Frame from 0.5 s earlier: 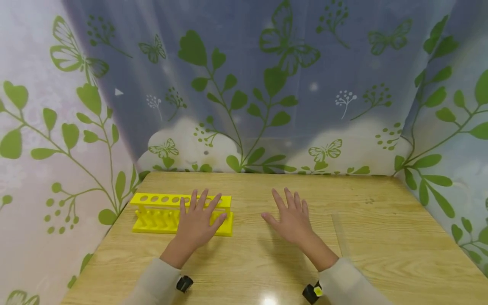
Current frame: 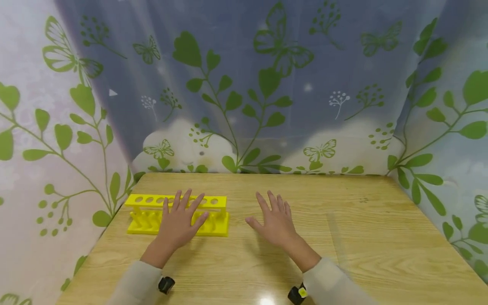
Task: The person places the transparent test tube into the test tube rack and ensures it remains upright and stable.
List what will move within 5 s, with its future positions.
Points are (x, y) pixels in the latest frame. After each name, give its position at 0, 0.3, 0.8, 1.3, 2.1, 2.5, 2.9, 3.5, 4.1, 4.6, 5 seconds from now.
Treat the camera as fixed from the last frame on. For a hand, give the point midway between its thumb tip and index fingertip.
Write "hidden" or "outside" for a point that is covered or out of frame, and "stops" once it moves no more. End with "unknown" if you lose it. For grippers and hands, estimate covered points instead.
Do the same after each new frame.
left hand: (208, 203) (199, 203) (182, 200) (164, 200) (151, 200) (148, 202) (148, 201) (148, 202) (149, 203) (150, 203) (154, 204)
right hand: (251, 203) (241, 203) (229, 201) unknown

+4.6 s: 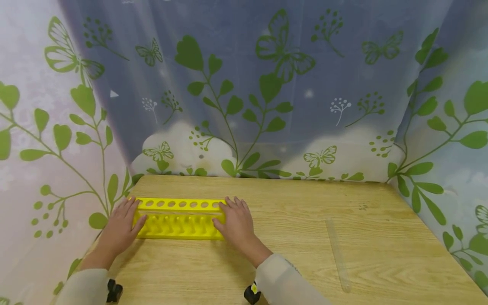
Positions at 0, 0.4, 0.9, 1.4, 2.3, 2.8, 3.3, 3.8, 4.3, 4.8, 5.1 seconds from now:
yellow test tube rack: (178, 219) (181, 219) (186, 219) (190, 218) (198, 219) (204, 220) (208, 220) (213, 220) (218, 220) (222, 220) (224, 220)
left hand: (148, 206) (152, 206) (156, 206) (159, 206) (167, 207) (172, 208) (176, 208) (181, 208) (187, 207) unknown
right hand: (218, 209) (222, 208) (226, 207) (231, 207) (239, 208) (243, 208) (248, 208) (252, 209) (258, 209) (261, 209) (264, 209)

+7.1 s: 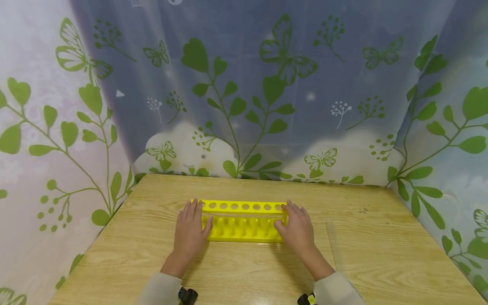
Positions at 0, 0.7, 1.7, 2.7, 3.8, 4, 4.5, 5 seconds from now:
yellow test tube rack: (240, 221) (246, 221) (256, 223) (260, 224) stops
right hand: (279, 211) (285, 212) (295, 214) (299, 214) (317, 205) (322, 208) (327, 211) (329, 213)

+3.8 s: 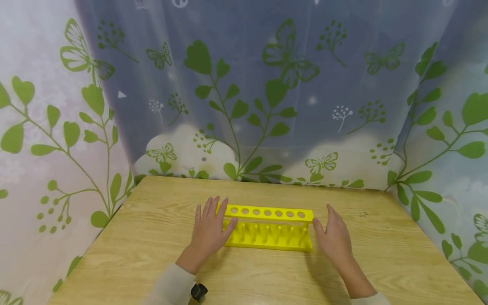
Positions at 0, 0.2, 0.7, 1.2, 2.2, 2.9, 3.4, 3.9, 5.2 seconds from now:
right hand: (318, 208) (324, 211) (328, 214) (331, 216) (332, 227) (332, 233) (331, 237) stops

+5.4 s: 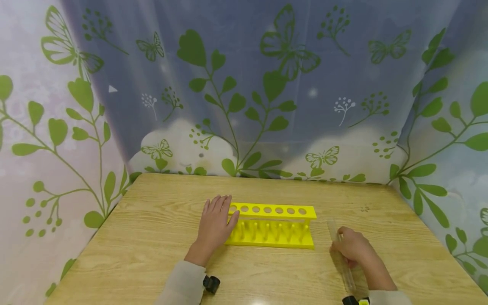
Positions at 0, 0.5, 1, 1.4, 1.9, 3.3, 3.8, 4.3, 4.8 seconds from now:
transparent test tube: (340, 255) (339, 250) (338, 231) (337, 223) (337, 212) (334, 188) (331, 184) (326, 184) (321, 184)
right hand: (331, 234) (330, 226) (329, 211) (330, 204) (332, 193) (332, 185) (329, 182) (323, 182) (318, 182)

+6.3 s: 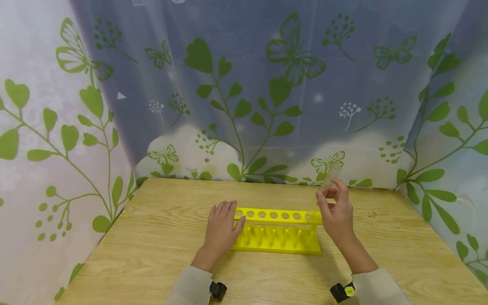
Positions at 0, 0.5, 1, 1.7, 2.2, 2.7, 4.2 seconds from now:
transparent test tube: (324, 189) (325, 189) (325, 189) (323, 191) (320, 200) stops

